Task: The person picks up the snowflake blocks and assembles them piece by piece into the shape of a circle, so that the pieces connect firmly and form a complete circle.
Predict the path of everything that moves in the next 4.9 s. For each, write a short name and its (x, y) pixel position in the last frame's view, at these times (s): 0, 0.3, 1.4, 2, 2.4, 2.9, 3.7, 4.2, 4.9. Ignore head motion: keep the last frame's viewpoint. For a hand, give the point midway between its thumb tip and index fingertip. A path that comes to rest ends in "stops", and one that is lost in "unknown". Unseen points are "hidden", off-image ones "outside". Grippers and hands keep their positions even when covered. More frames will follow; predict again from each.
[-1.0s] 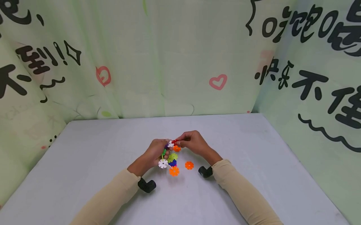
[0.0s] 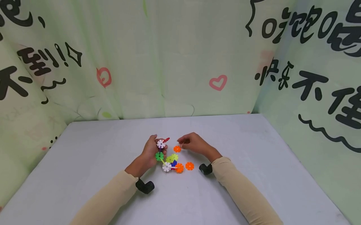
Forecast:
red snowflake block: (166, 140) (168, 141) (170, 145) (172, 144) (173, 144) (170, 145) (165, 146) (163, 148) (161, 149)
orange snowflake block: (177, 149) (177, 149) (177, 150) (180, 139) (178, 140) (176, 142) (169, 141) (165, 142) (163, 143)
left hand: (167, 137) (174, 137) (177, 142) (179, 142) (179, 142) (179, 143) (174, 142) (171, 141) (168, 142)
right hand: (184, 143) (183, 146) (184, 147) (185, 136) (184, 137) (181, 139) (182, 145) (176, 153) (178, 153)

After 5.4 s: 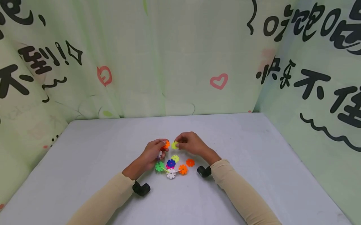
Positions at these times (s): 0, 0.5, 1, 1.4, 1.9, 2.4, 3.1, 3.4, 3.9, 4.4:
multicolored snowflake block chain: (162, 165) (163, 166) (164, 166) (163, 165) (160, 165) (153, 164) (155, 165) (156, 167) (157, 168) (159, 168)
orange snowflake block: (167, 144) (168, 145) (169, 145) (168, 146) (166, 145) (160, 144) (158, 145) (160, 148) (162, 149) (164, 150)
yellow snowflake block: (175, 145) (175, 143) (174, 142) (173, 144) (171, 144) (165, 142) (163, 144) (165, 144) (168, 144) (170, 145)
blue snowflake block: (171, 163) (171, 163) (171, 163) (171, 163) (171, 163) (171, 163) (170, 159) (172, 158) (178, 149) (176, 142)
left hand: (172, 141) (174, 141) (174, 140) (174, 141) (171, 141) (166, 138) (164, 140) (167, 141) (173, 141) (175, 143)
right hand: (181, 144) (181, 142) (182, 142) (180, 144) (178, 145) (177, 154) (176, 158) (176, 157) (182, 146) (181, 140)

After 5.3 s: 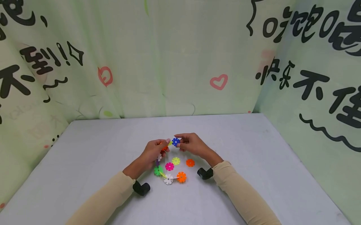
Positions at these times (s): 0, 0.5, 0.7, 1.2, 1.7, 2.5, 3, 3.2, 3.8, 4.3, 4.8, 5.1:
orange snowflake block: (165, 148) (164, 146) (163, 146) (164, 151) (159, 150) (157, 153) (158, 155) (159, 156) (160, 157) stops
yellow snowflake block: (170, 144) (170, 145) (170, 145) (170, 146) (164, 147) (161, 149) (161, 150) (162, 151) (162, 151) stops
blue snowflake block: (176, 142) (175, 144) (175, 143) (174, 144) (168, 143) (166, 146) (166, 147) stops
yellow snowflake block: (176, 161) (176, 161) (176, 161) (176, 161) (176, 161) (176, 160) (176, 158) (175, 155) (175, 147) stops
right hand: (180, 141) (179, 142) (179, 142) (179, 142) (182, 150) (180, 159) (180, 157) (181, 154) (182, 147) stops

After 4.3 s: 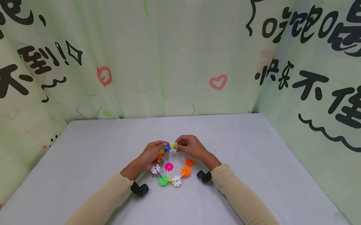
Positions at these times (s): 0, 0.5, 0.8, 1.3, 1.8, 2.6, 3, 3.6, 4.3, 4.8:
orange snowflake block: (160, 157) (161, 157) (161, 157) (161, 158) (157, 159) (154, 162) (156, 163) (157, 163) (159, 164) (160, 164)
blue snowflake block: (168, 148) (168, 148) (168, 148) (168, 149) (166, 150) (161, 151) (163, 153) (164, 154) (166, 154) (167, 154)
yellow snowflake block: (174, 146) (174, 147) (173, 147) (174, 148) (172, 149) (167, 149) (169, 149) (169, 149) stops
orange snowflake block: (190, 163) (190, 163) (190, 163) (190, 163) (190, 163) (189, 163) (190, 160) (186, 155) (179, 148) (177, 146)
right hand: (180, 146) (180, 149) (179, 148) (180, 149) (187, 153) (193, 162) (193, 160) (190, 153) (184, 145) (183, 143)

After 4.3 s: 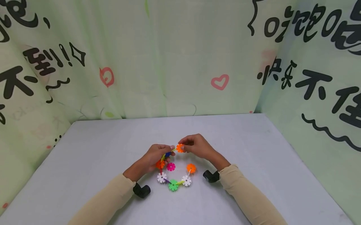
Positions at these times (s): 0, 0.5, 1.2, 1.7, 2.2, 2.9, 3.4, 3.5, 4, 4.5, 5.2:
orange snowflake block: (161, 164) (162, 164) (161, 164) (161, 163) (157, 165) (152, 164) (154, 166) (154, 167) (156, 167) stops
yellow snowflake block: (164, 158) (165, 157) (164, 157) (163, 156) (158, 158) (154, 158) (156, 160) (156, 159) (157, 161) stops
blue snowflake block: (168, 154) (168, 154) (168, 153) (166, 153) (161, 153) (157, 153) (159, 155) (159, 155) (161, 156) stops
yellow snowflake block: (174, 150) (174, 149) (172, 149) (171, 148) (165, 148) (160, 148) (162, 150) (162, 150) (164, 151) stops
orange snowflake block: (180, 148) (179, 146) (177, 147) (176, 145) (170, 144) (165, 145) (167, 146) (167, 147) (170, 148) stops
pink snowflake block: (171, 167) (171, 167) (171, 167) (171, 167) (171, 167) (171, 167) (172, 166) (172, 165) (175, 156) (177, 149) (178, 149)
left hand: (179, 148) (180, 147) (179, 146) (178, 144) (173, 141) (169, 142) (171, 144) (171, 143) (173, 144) stops
right hand: (186, 145) (185, 143) (184, 145) (184, 143) (181, 153) (176, 162) (177, 164) (178, 163) (182, 153) (185, 148) (186, 149)

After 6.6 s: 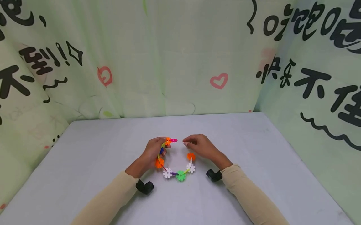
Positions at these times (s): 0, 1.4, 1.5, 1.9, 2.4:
multicolored snowflake block chain: (173, 162) (173, 154) (174, 154) (174, 155) (176, 157)

